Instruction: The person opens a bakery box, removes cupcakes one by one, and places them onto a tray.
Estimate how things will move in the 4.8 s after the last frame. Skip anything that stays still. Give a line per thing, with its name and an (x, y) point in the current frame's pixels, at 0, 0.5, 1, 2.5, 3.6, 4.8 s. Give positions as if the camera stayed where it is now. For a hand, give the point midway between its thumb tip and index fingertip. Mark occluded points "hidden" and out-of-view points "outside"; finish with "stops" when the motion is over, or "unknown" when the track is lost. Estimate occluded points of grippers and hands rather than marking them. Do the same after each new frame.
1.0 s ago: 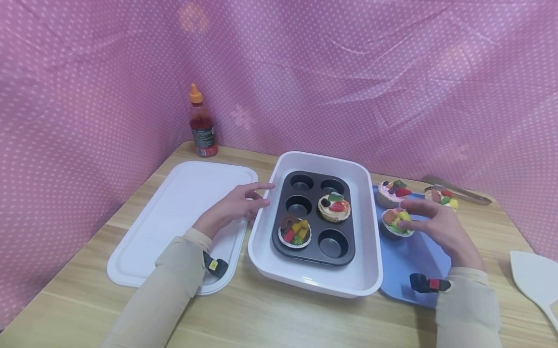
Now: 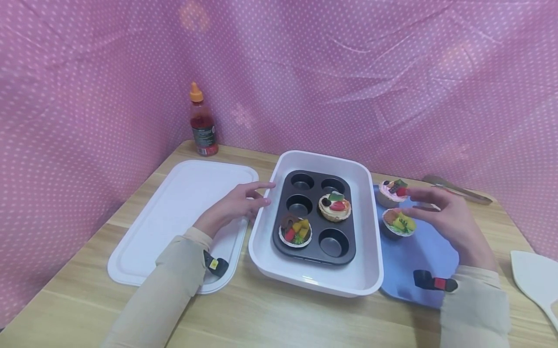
right hand: (400, 200) (397, 192) (387, 184) (349, 179) (330, 194) (326, 201)

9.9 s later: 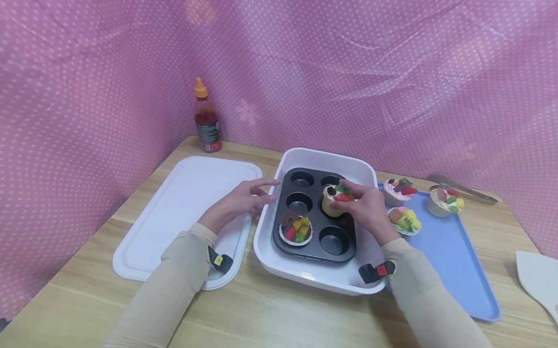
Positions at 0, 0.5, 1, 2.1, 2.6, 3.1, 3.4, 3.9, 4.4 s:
cream cupcake with strawberry and dark berry: (337, 200) (343, 197) (344, 196) (364, 184) (402, 188) (436, 196) (453, 201) (456, 210) (449, 224)
right hand: (333, 191) (337, 188) (338, 187) (361, 175) (398, 177) (433, 184) (454, 187) (455, 200) (445, 213)

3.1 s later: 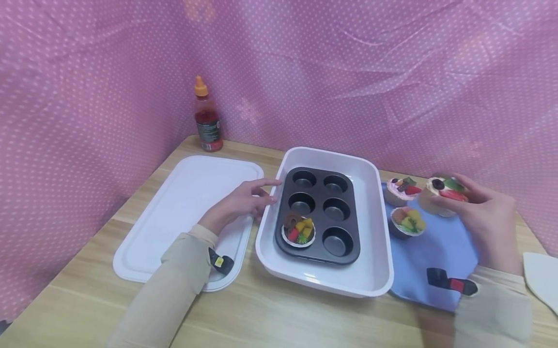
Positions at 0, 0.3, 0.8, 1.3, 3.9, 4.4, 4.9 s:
cream cupcake with strawberry and dark berry: (442, 196) (459, 201) (462, 211) (455, 225) (451, 237) stops
right hand: (439, 184) (460, 187) (461, 200) (450, 214) (445, 196) (443, 190) (425, 185)

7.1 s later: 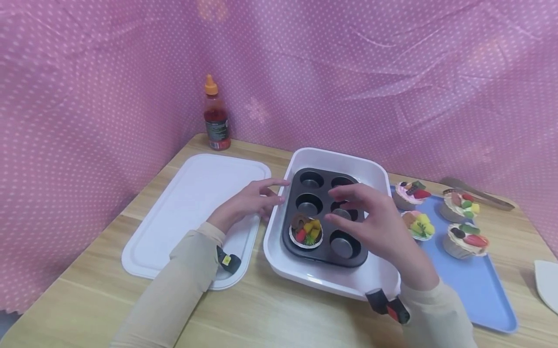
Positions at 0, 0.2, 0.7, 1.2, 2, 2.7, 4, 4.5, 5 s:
right hand: (325, 206) (320, 210) (304, 216) (297, 219) (296, 223) stops

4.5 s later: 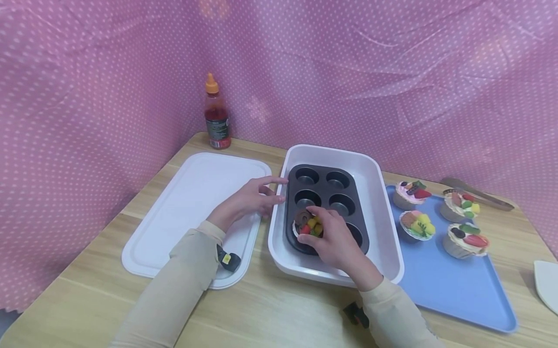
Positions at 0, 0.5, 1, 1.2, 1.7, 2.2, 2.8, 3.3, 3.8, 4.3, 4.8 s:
chocolate cupcake with mixed fruit: (309, 227) (309, 228) (311, 223) (312, 220) (318, 217) (346, 212) (401, 227) (433, 243) (435, 254) (431, 259) (429, 263)
right hand: (300, 223) (300, 223) (301, 219) (302, 215) (308, 213) (333, 206) (390, 214) (421, 231) (424, 242) (420, 249) (419, 252)

